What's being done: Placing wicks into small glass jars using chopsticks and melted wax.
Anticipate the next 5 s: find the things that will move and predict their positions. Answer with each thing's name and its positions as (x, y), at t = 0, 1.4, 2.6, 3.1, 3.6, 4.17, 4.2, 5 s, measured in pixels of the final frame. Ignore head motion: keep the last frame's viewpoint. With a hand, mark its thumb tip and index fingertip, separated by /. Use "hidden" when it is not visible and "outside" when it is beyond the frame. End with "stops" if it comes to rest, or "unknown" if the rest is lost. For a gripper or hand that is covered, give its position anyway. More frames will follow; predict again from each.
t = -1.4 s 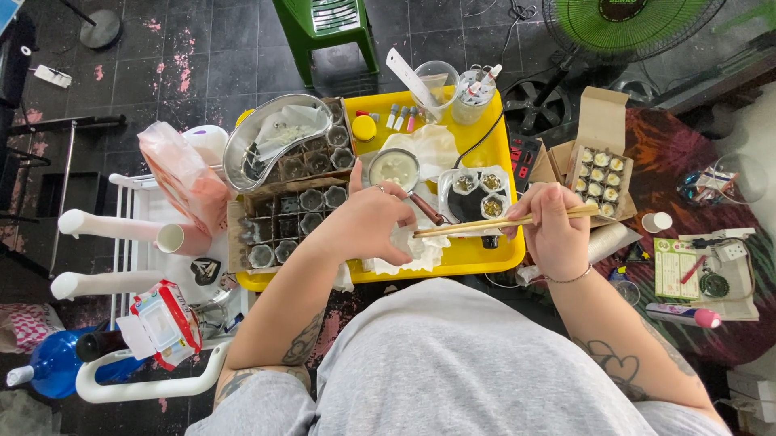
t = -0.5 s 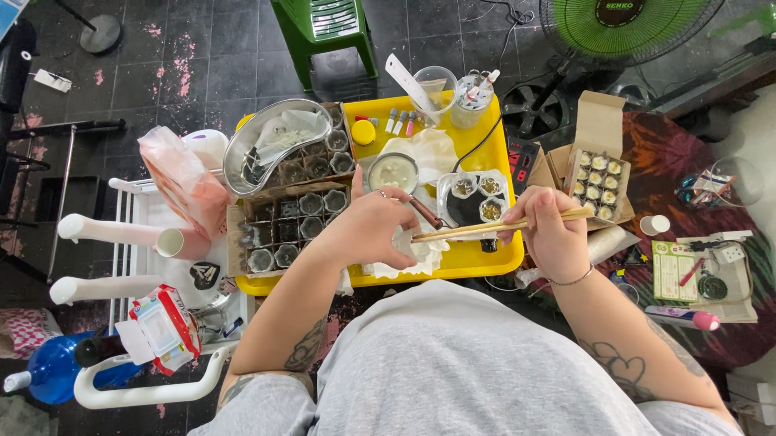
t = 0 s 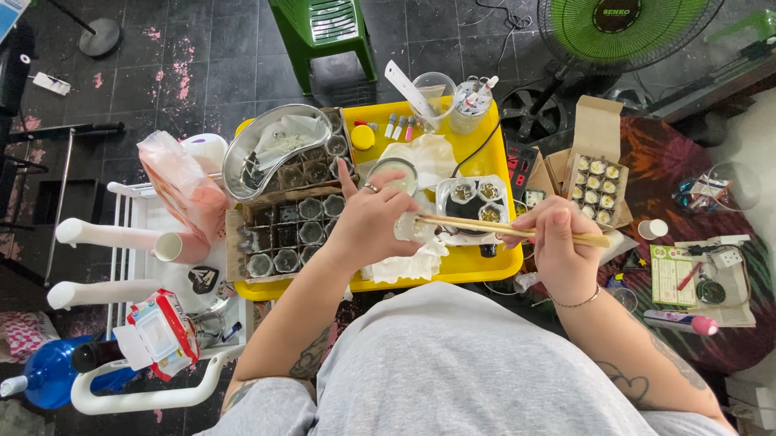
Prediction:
pair of wooden chopsticks: (512, 230) (492, 227) (489, 234) (497, 239) (497, 242) (497, 248) (497, 248) (475, 269)
small hexagonal glass jar: (412, 228) (401, 225) (394, 233) (397, 232) (399, 233) (411, 236) (411, 236) (425, 203)
left hand: (416, 246)/(409, 216) (400, 241)/(395, 211) (394, 252)/(388, 220) (400, 248)/(392, 222) (405, 248)/(397, 222) (414, 254)/(406, 226) (413, 253)/(407, 225) (445, 223)/(414, 205)
right hand: (562, 212)/(538, 241) (547, 210)/(527, 232) (540, 220)/(517, 241) (543, 224)/(522, 244) (537, 228)/(521, 248) (526, 235)/(514, 255) (521, 238)/(510, 257) (457, 297)/(473, 285)

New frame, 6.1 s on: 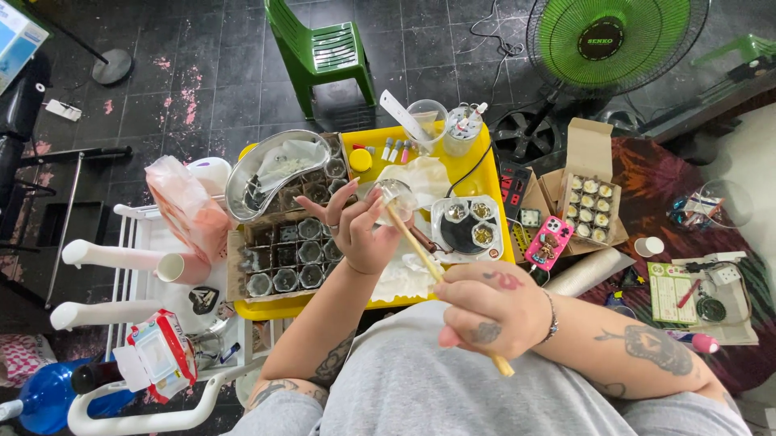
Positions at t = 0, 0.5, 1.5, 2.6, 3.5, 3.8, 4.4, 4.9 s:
pair of wooden chopsticks: (445, 285) (458, 291) (493, 242) (519, 246) (483, 278) stops
small hexagonal glass jar: (393, 205) (391, 207) (394, 213) (408, 230) (412, 239) stops
left hand: (408, 205)/(380, 212) (410, 218)/(375, 214) (418, 227)/(384, 219) (423, 254)/(412, 219) (423, 264)/(417, 232) stops
right hand: (434, 334)/(452, 310) (454, 349)/(471, 316) (550, 217)/(521, 250) (553, 227)/(537, 252) (473, 283)/(486, 281) (471, 283)/(483, 282) (473, 279)/(482, 281) (481, 295)/(488, 288)

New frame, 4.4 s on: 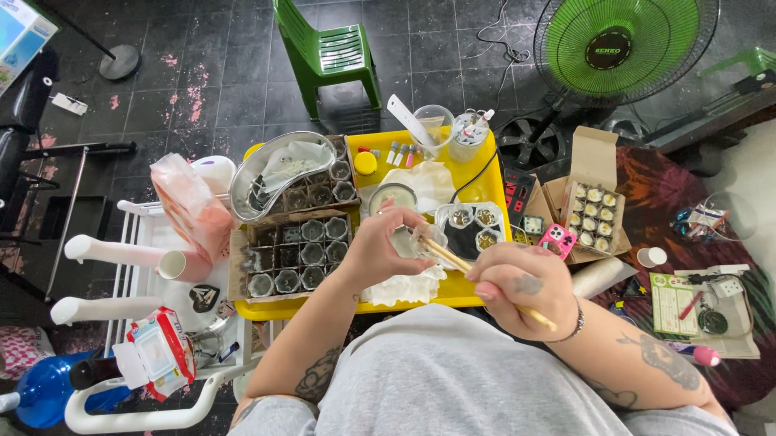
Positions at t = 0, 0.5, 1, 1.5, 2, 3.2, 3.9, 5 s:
pair of wooden chopsticks: (485, 281) (488, 285) (496, 280) (486, 285) (484, 287) (483, 283) (476, 286) (467, 286)
left hand: (431, 265)/(423, 235) (430, 263)/(418, 232) (428, 262)/(416, 227) (428, 262)/(418, 228) (429, 261)/(419, 228) (428, 261)/(417, 227) (425, 264)/(416, 232) (417, 239)/(401, 227)
right hand: (476, 281)/(485, 283) (484, 297)/(491, 291) (497, 280)/(503, 283) (477, 290)/(488, 289) (484, 294)/(489, 293) (474, 293)/(487, 287) (461, 306)/(475, 293) (459, 325)/(470, 300)

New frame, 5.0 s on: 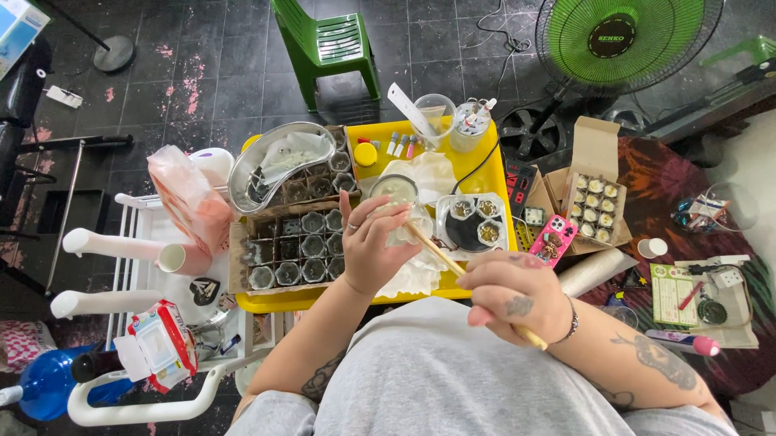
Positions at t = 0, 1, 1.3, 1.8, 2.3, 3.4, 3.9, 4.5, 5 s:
pair of wooden chopsticks: (472, 282) (474, 300) (476, 291) (472, 278) (473, 278) (476, 280) (490, 265) (490, 281) (481, 298)
small hexagonal glass jar: (411, 228) (410, 232) (413, 237) (411, 240) (411, 242) (417, 250) (420, 250) (416, 233) (412, 225)
left hand: (420, 234)/(404, 223) (422, 241)/(407, 224) (419, 250)/(409, 227) (419, 259)/(408, 229) (419, 259)/(410, 231) (427, 269)/(416, 238) (425, 264)/(418, 235) (418, 243)/(409, 226) (421, 234)/(405, 220)
right hand: (463, 322)/(475, 296) (464, 357)/(478, 324) (465, 337)/(478, 308) (466, 295)/(472, 284) (464, 291)/(473, 283) (475, 329)/(478, 293) (482, 274)/(487, 262) (488, 330)/(487, 291) (482, 363)/(480, 325)

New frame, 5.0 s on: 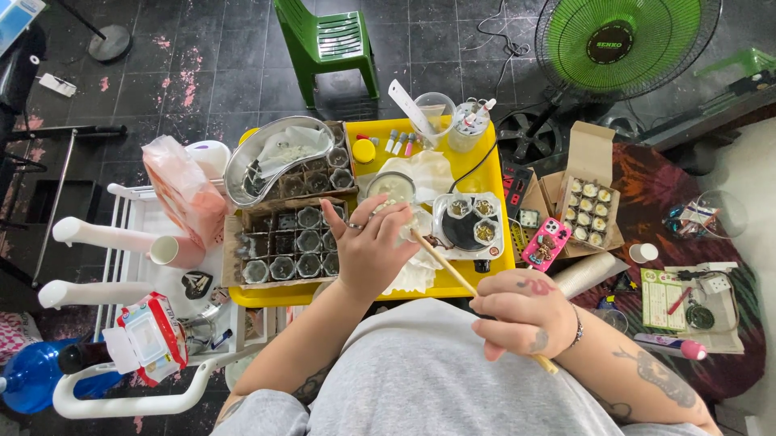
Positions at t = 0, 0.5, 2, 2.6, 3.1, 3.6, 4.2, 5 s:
pair of wooden chopsticks: (480, 298) (470, 284) (451, 292) (463, 279) (430, 274) (460, 267) (502, 255) (499, 279)
small hexagonal glass jar: (412, 224) (412, 221) (404, 216) (399, 209) (386, 196) (388, 199) (411, 213) (426, 226)
left hand: (420, 233)/(405, 218) (418, 227)/(405, 213) (410, 217)/(397, 213) (409, 213)/(390, 207) (401, 193)/(378, 192) (403, 198)/(380, 203) (424, 218)/(409, 208) (429, 236)/(426, 217)
right hand: (480, 363)/(479, 324) (456, 328)/(462, 300) (435, 356)/(436, 326) (454, 335)/(458, 301) (409, 321)/(408, 295) (464, 277)/(459, 272) (523, 269)/(513, 263) (504, 297)/(491, 297)

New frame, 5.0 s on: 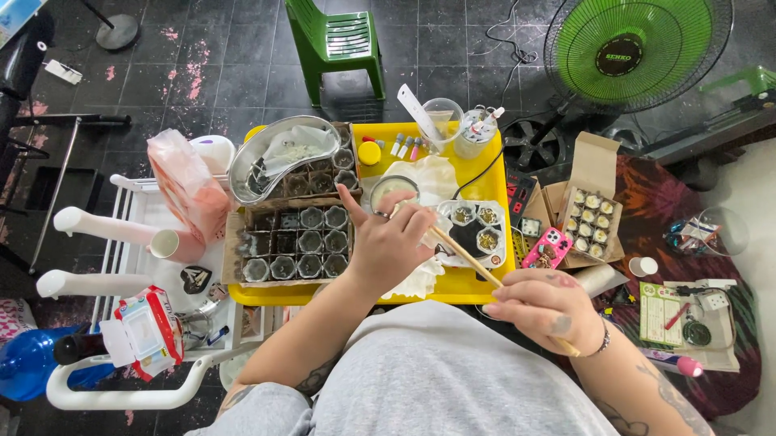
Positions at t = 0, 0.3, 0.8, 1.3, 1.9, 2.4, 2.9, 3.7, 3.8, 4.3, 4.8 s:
pair of wooden chopsticks: (502, 288) (494, 293) (529, 260) (528, 260) (533, 252) (573, 257) (573, 260) (523, 278) (491, 273) (437, 259) (440, 262)
small hexagonal glass jar: (430, 231) (430, 229) (444, 236) (460, 238) (462, 238) hidden hidden (470, 237) stops
small hexagonal glass jar: (487, 240) (487, 240) (487, 240) (487, 240) (487, 240) (496, 241) (497, 240) (439, 265) (419, 268) (399, 266) (400, 266)
left hand: (432, 241)/(431, 222) (435, 238)/(425, 219) (450, 259)/(440, 231) (465, 258)/(456, 229) (470, 263)/(456, 226) (500, 263)/(476, 235) (500, 259)/(481, 236) (442, 277)/(430, 253) (426, 280)/(410, 257) (407, 279)/(394, 259) (411, 276)/(390, 262)
right hand: (506, 306)/(493, 305) (499, 310)/(483, 309) (544, 250)/(531, 243) (536, 251)/(521, 240) (543, 242)/(530, 233) (591, 242)/(579, 232) (592, 245)/(579, 237) (535, 267)/(517, 263) (496, 260)/(476, 256) (430, 250)/(420, 248) (434, 254)/(426, 253)

